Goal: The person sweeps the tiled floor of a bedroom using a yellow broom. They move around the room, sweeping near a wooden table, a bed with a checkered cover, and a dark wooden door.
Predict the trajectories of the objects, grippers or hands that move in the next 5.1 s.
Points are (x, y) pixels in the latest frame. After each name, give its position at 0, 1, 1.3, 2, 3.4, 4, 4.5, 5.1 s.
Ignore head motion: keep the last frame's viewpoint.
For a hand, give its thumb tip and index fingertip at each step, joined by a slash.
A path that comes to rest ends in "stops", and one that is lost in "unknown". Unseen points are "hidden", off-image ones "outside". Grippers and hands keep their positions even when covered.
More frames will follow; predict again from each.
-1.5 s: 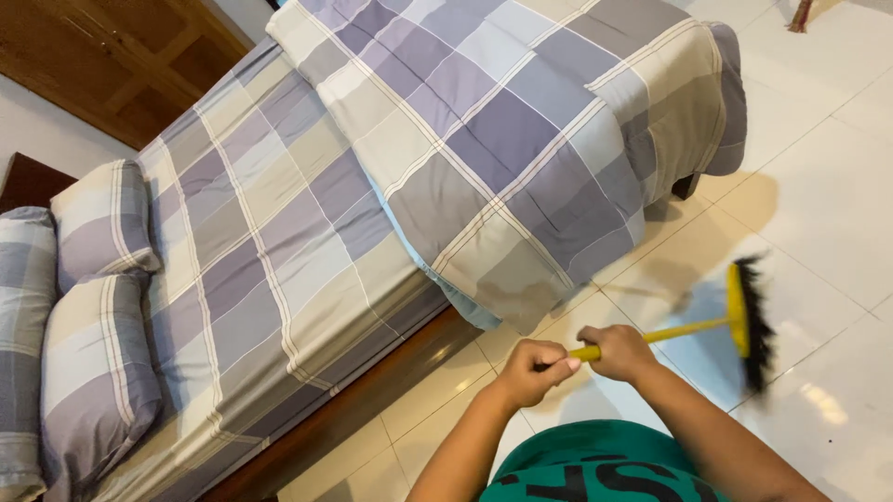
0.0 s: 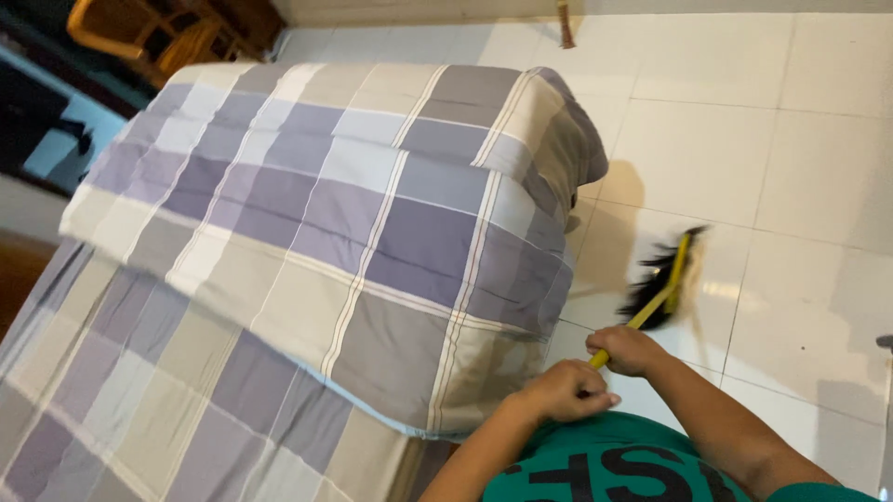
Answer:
yellow broom with black bristles: (639, 319) (740, 396) outside (732, 481) outside outside outside outside
left hand: (617, 404)/(583, 403) outside/(613, 479) outside outside outside outside outside outside
right hand: (605, 360)/(592, 352) (654, 394)/(661, 392) (648, 456)/(662, 445) (657, 444)/(659, 449) outside outside outside outside

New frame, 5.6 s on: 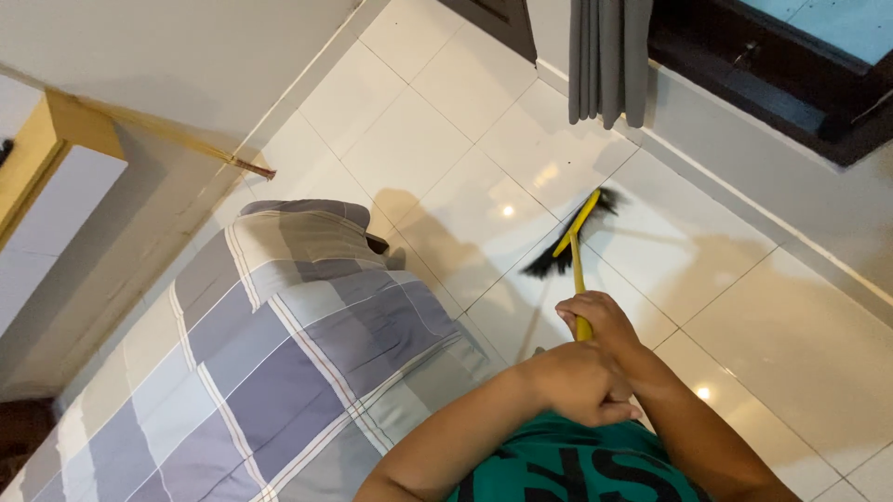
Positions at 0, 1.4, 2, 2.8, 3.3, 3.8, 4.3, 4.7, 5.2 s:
yellow broom with black bristles: (578, 276) (572, 185) (517, 56) (480, 47) (473, 78) (489, 61) (468, 87) (421, 174) (435, 123)
left hand: (630, 417)/(600, 408) (502, 199)/(488, 214) (480, 77)/(451, 102) (491, 61)/(465, 84) (511, 95)/(501, 114) (480, 70)/(464, 98) (492, 96)/(476, 126) (510, 113)/(483, 143) (461, 140)/(441, 176)
right hand: (561, 312)/(560, 308) (523, 239)/(522, 228) (482, 147)/(477, 137) (470, 108)/(473, 110) (474, 125)/(474, 125) (470, 143)/(473, 143) (465, 154)/(467, 152) (455, 207)/(459, 208) (448, 196)/(443, 193)

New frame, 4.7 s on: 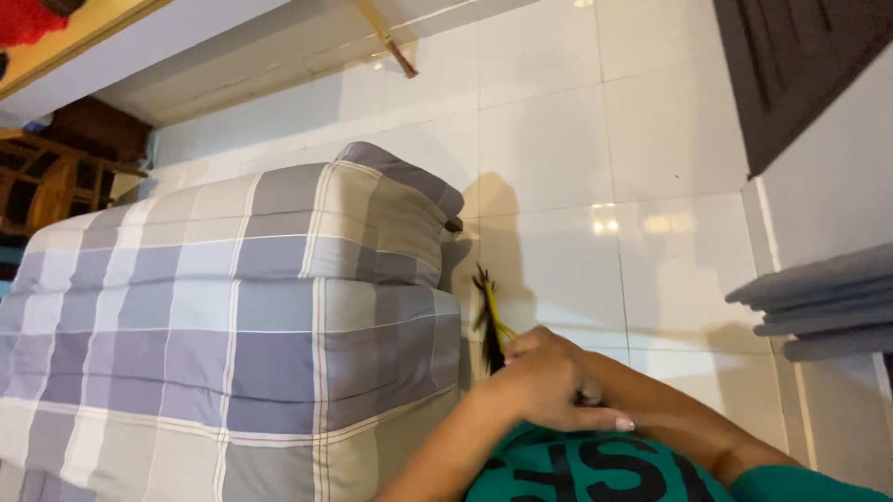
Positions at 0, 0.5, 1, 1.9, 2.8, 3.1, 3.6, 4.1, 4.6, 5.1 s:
yellow broom with black bristles: (498, 326) (558, 277) (533, 305) (523, 266) (478, 194) (470, 136) (483, 93) (477, 4) (557, 66) (421, 30)
left hand: (617, 434)/(567, 415) (550, 383)/(502, 392) (599, 396)/(543, 381) (531, 342)/(496, 346) (439, 252)/(418, 256) (397, 177)/(375, 194) (491, 111)/(469, 130) (438, 30)/(419, 52) (495, 81)/(473, 99) (425, 51)/(413, 66)
right hand: (511, 356)/(514, 354) (516, 328)/(514, 320) (538, 344)/(540, 337) (510, 319)/(516, 316) (462, 242)/(462, 238) (451, 200)/(442, 190) (484, 157)/(482, 156) (457, 94)/(451, 90) (511, 126)/(510, 115) (430, 89)/(428, 88)

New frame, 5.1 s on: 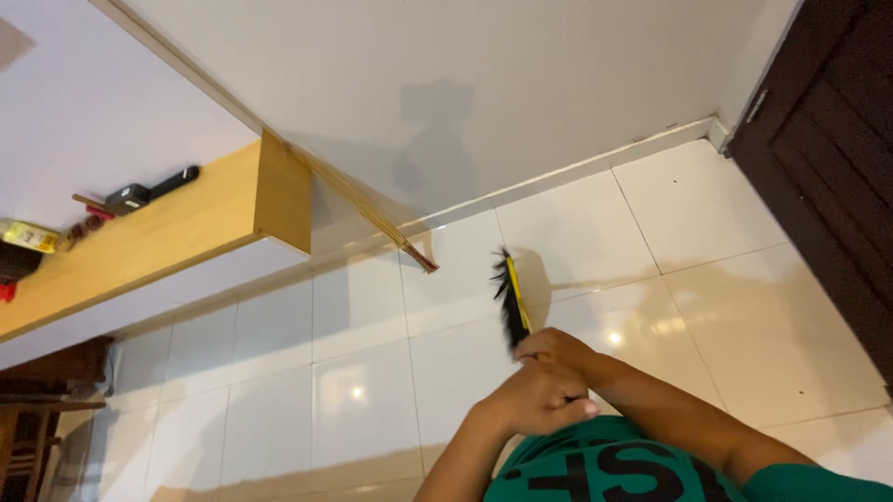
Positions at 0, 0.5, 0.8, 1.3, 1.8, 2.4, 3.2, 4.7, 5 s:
yellow broom with black bristles: (522, 315) (609, 288) (544, 238) (641, 163) (636, 104) (626, 60) (645, 84) (657, 213) (679, 192)
left hand: (592, 413)/(559, 414) (518, 331)/(503, 353) (544, 337)/(520, 327) (586, 180)/(554, 191) (637, 146)/(607, 143) (611, 87)/(589, 86) (590, 98)/(579, 89) (626, 105)/(617, 112) (616, 144)/(607, 136)
right hand: (524, 362)/(519, 357) (546, 326)/(536, 312) (511, 294)/(508, 286) (568, 206)/(565, 199) (597, 158)/(595, 153) (589, 115)/(590, 116) (597, 124)/(592, 123) (627, 197)/(632, 192) (632, 195)/(640, 188)

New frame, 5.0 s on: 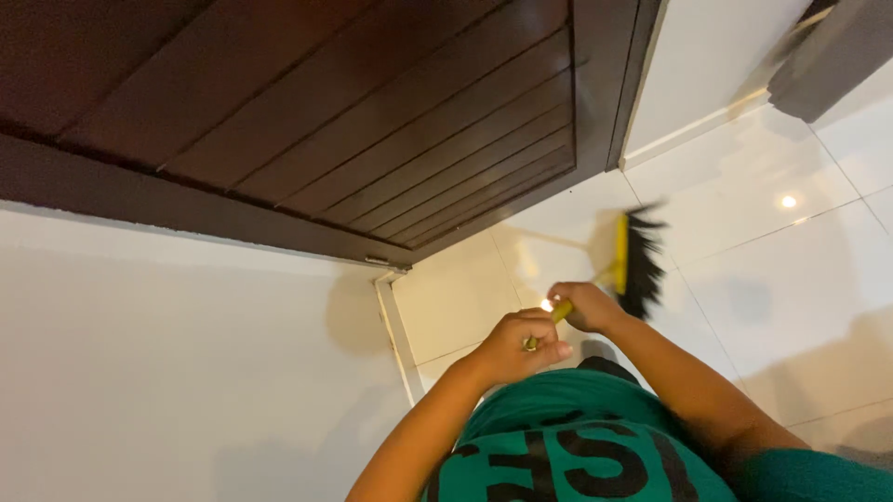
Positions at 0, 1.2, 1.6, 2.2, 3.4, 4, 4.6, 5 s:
yellow broom with black bristles: (604, 275) (637, 262) (609, 252) (576, 269) (617, 284) (633, 289) (616, 282) (546, 293)
left hand: (568, 348)/(544, 353) (575, 412)/(538, 404) (561, 366)/(539, 372) (612, 383)/(563, 383) (596, 369)/(561, 378) (584, 362)/(554, 376) (535, 450)/(535, 441) (613, 443)/(566, 441)
right hand: (562, 311)/(553, 301) (581, 311)/(579, 306) (559, 293)/(561, 290) (553, 304)/(556, 301) (574, 323)/(576, 318) (569, 314)/(584, 313) (560, 335)/(562, 328) (535, 330)/(538, 328)

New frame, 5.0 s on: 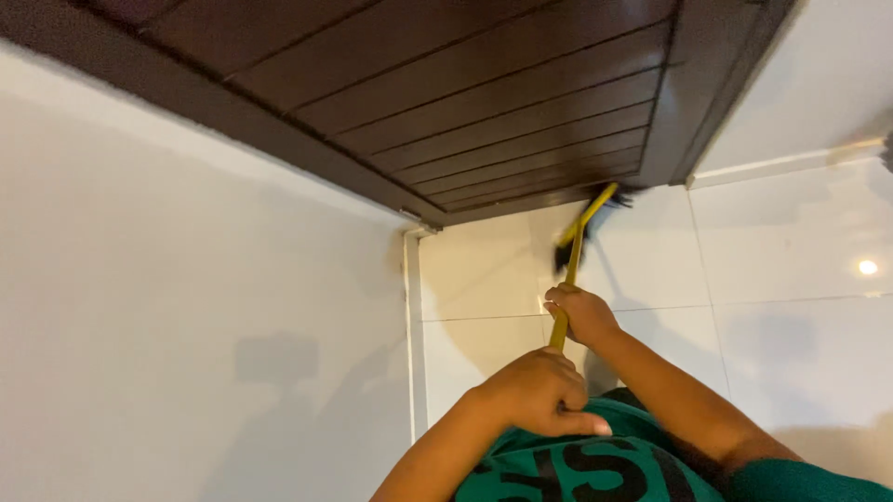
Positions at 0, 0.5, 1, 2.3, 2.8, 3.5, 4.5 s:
yellow broom with black bristles: (572, 272) (464, 365) (520, 312) (480, 357) (538, 251) (536, 267) outside
left hand: (597, 428)/(550, 413) (552, 489)/(517, 477) (511, 441)/(492, 462) (602, 362)/(561, 384) (512, 343)/(528, 371) (502, 349)/(521, 372) outside
right hand: (548, 305)/(551, 305) (497, 433)/(466, 410) (506, 367)/(501, 359) (528, 344)/(519, 343) (538, 307)/(534, 311) (525, 323)/(526, 317) outside

